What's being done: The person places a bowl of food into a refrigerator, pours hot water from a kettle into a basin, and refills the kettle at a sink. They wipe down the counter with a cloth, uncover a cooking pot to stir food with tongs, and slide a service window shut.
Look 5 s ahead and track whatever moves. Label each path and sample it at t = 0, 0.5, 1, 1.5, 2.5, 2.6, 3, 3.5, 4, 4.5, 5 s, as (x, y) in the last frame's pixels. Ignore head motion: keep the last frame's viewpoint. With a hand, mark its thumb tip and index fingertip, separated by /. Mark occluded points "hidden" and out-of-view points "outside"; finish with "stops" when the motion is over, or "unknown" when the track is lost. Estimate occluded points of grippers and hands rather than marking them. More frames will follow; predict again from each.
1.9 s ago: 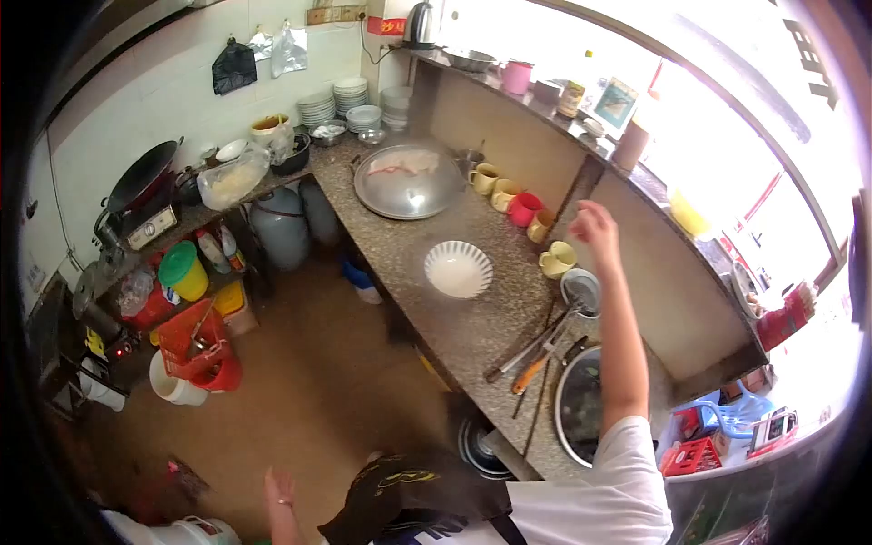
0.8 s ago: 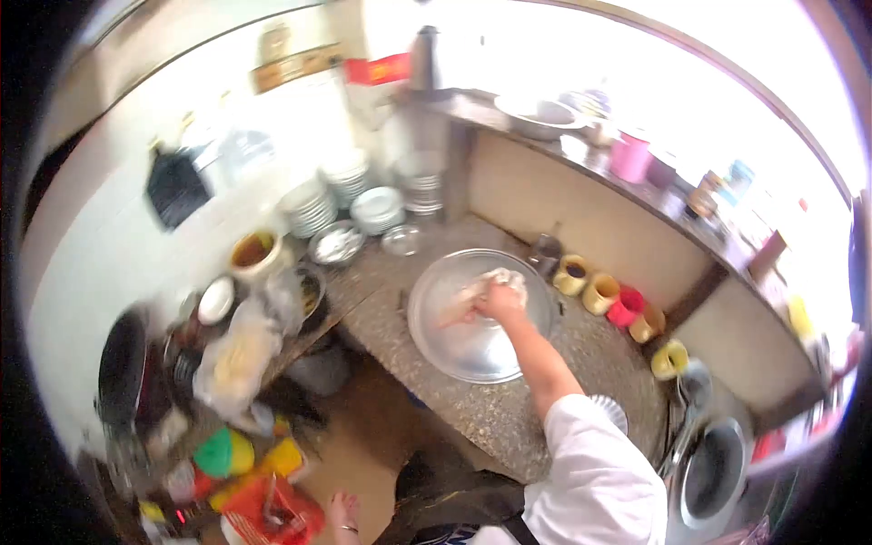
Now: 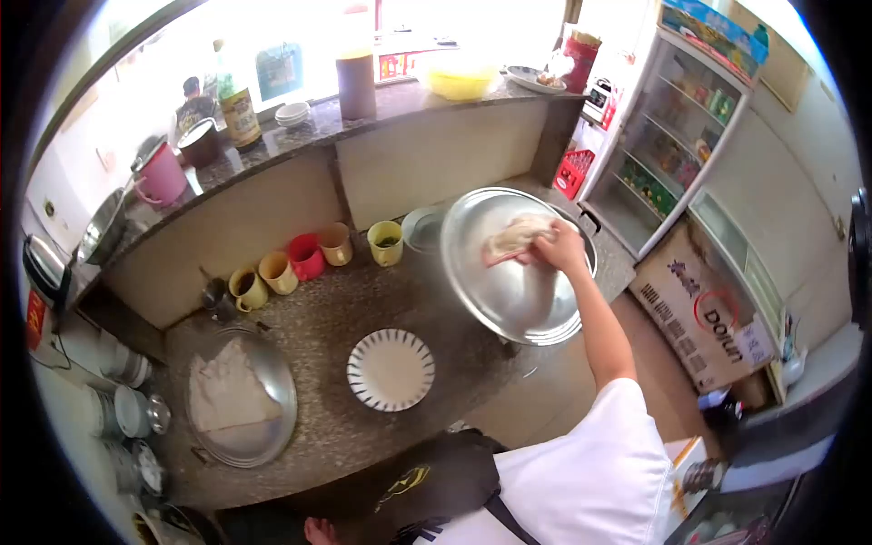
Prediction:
metal pot lid with small crumpled cloth: (515, 264) (542, 247) stops
white bowl with blue striped rim: (391, 369) (391, 369) (391, 369) (383, 368) (110, 339) (111, 337) (108, 345) stops
steel bowl of food: (191, 529) (191, 529) (191, 529) (191, 529) (191, 529) (191, 529) (191, 529) (191, 529) (191, 529) (192, 528) (208, 525)
clear plastic cover sheet: (184, 542) (184, 542) (184, 542) (184, 542) (184, 542) (184, 542) (184, 542) outside (191, 530) (190, 529) (202, 533)
left hand: (313, 518)/(321, 514) (372, 507)/(367, 508) (399, 521)/(396, 523) outside outside outside outside unknown
right hand: (539, 240)/(552, 228) (554, 223)/(569, 222) (504, 260)/(504, 261) (416, 382)/(421, 389) (122, 346)/(128, 352) (120, 343)/(125, 353) (113, 345)/(118, 357) (156, 535)/(153, 528) (192, 510)/(193, 506) (190, 512)/(186, 507) (193, 496)/(191, 495)

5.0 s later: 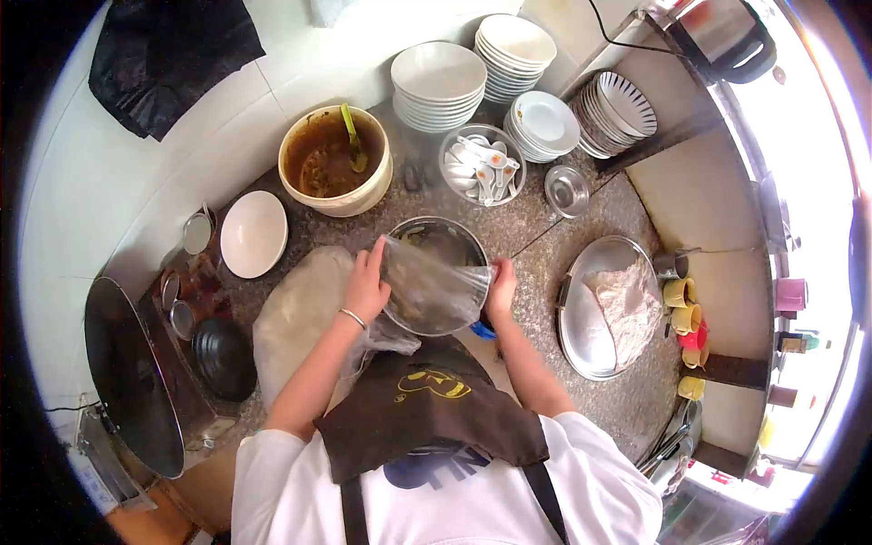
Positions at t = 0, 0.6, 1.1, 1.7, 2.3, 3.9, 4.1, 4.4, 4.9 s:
steel bowl of food: (435, 275) (435, 269) (431, 267) (428, 254) (434, 261) outside outside outside outside
clear plastic cover sheet: (435, 286) (437, 268) (432, 267) (429, 255) (431, 256) outside outside outside outside
left hand: (380, 283)/(379, 239) (389, 268)/(382, 230) (391, 267)/(393, 222) (396, 253)/(395, 234) (407, 268)/(407, 248) outside outside outside outside
right hand: (495, 271)/(494, 266) (488, 248)/(490, 242) (475, 235)/(473, 241) (469, 225)/(471, 224) (526, 355)/(521, 349) outside outside outside outside

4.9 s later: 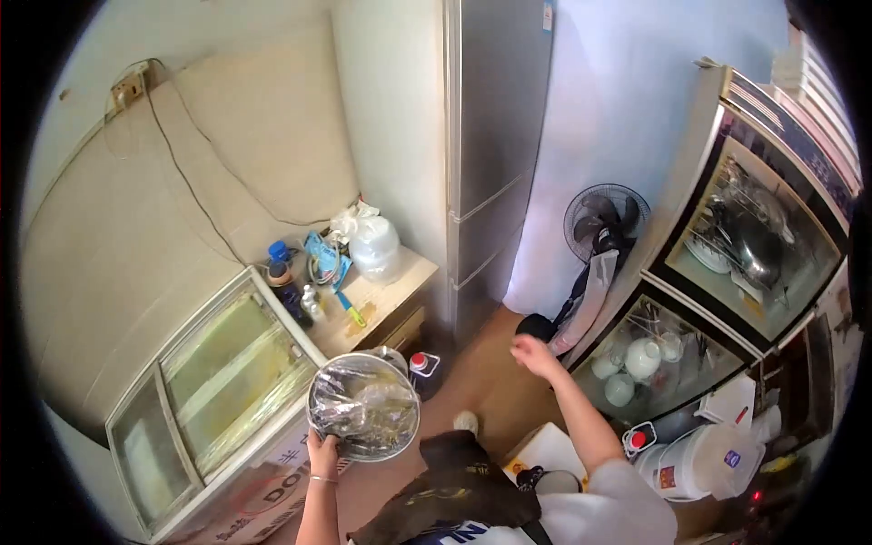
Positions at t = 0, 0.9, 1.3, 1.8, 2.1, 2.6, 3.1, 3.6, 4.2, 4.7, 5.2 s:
steel bowl of food: (364, 406) (412, 225) (502, 140) (494, 129) (494, 111) (456, 103) (443, 101) (447, 96) (446, 95) hidden hidden
clear plastic cover sheet: (364, 403) (407, 242) (497, 160) (484, 141) (481, 119) (442, 105) (430, 104) (432, 101) hidden hidden hidden
silver refrigerator door: (501, 102) (553, 102) (632, 110) (618, 105) (612, 108) (607, 108) (604, 107) (606, 106) (558, 77) hidden hidden
left hand: (335, 443)/(328, 425) (379, 261)/(376, 247) (470, 175)/(467, 167) (471, 155)/(461, 152) (466, 135)/(456, 131) (436, 112)/(414, 114) (428, 114)/(413, 117) (454, 114)/(434, 107) (452, 202)/(442, 201) unknown
right hand: (514, 353)/(516, 344) (511, 211)/(513, 204) (621, 194)/(631, 189) (623, 187)/(641, 187) (623, 184)/(640, 183) (625, 186)/(642, 184) (621, 189)/(640, 186) (621, 189)/(640, 185) (543, 206)/(553, 190) unknown

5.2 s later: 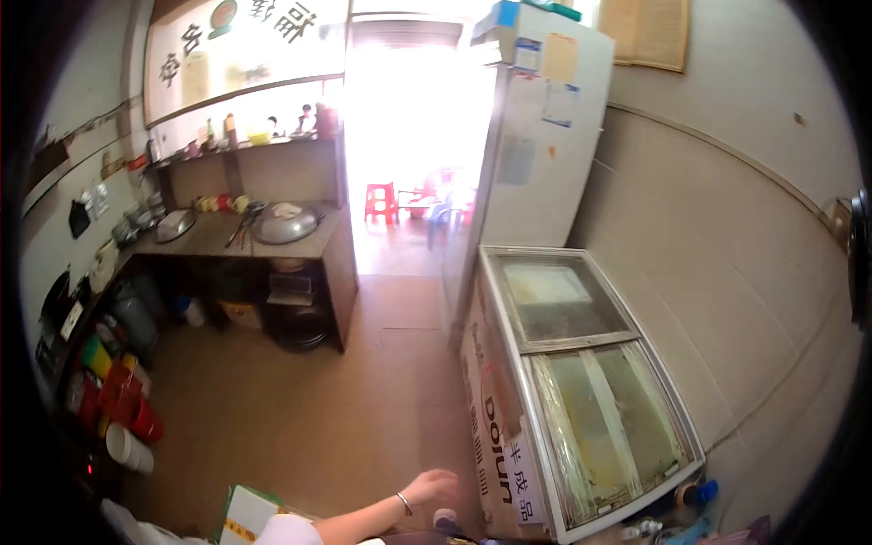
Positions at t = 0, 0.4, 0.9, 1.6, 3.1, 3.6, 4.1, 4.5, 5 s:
steel electric kettle with black handle: hidden (151, 152) (151, 152) (151, 152) (151, 152) (150, 158) (150, 164) (149, 170) (158, 200)

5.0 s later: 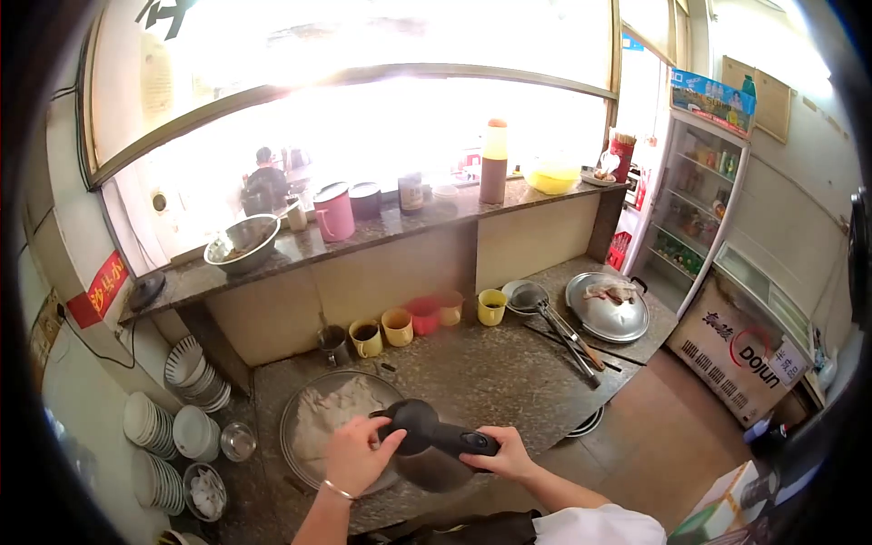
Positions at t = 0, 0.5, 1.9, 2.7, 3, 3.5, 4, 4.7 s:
metal pot lid with large flat cloth: (341, 425) (341, 425) (223, 512) (227, 517) (226, 518) (209, 516) (216, 499) (318, 524)
steel electric kettle with black handle: (428, 444) (497, 444) (389, 455) (348, 407) (327, 393) (293, 459) outside hidden
left hand: (404, 436)/(385, 423) (477, 438)/(463, 424) (196, 505)/(184, 489) (200, 515)/(189, 501) (200, 514)/(189, 499) (190, 507)/(182, 489) (201, 489)/(201, 471) (420, 509)/(411, 493)
right hand: (463, 457)/(467, 446) (542, 450)/(548, 445) (419, 435)/(427, 427) (366, 399)/(368, 389) (349, 398)/(348, 392) (333, 446)/(338, 428) outside unknown

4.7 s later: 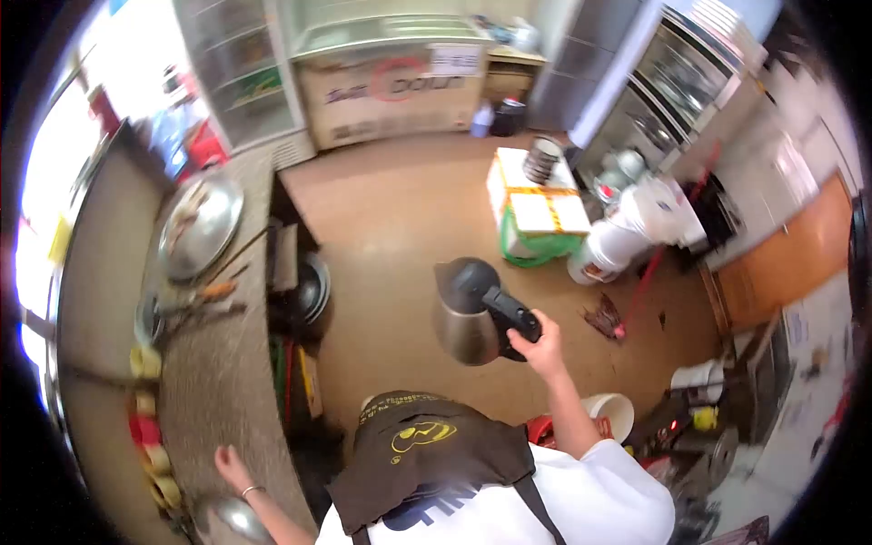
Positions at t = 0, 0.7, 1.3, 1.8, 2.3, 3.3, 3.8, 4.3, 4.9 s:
steel electric kettle with black handle: (474, 312) (646, 357) (726, 352) (769, 322) (783, 322) (787, 352) (784, 367) stops
left hand: (228, 449)/(218, 448) (581, 255)/(582, 250) (726, 313)/(729, 314) (773, 318)/(776, 314) (789, 322)/(794, 325) (798, 315)/(798, 317) (799, 365)/(799, 369) (793, 374)/(794, 374) (793, 375)/(794, 374)
right hand: (507, 334)/(515, 325) (635, 371)/(640, 378) (719, 364)/(722, 371) (758, 335)/(760, 340) (778, 329)/(779, 333) (783, 355)/(783, 358) (781, 367)/(781, 370) stops

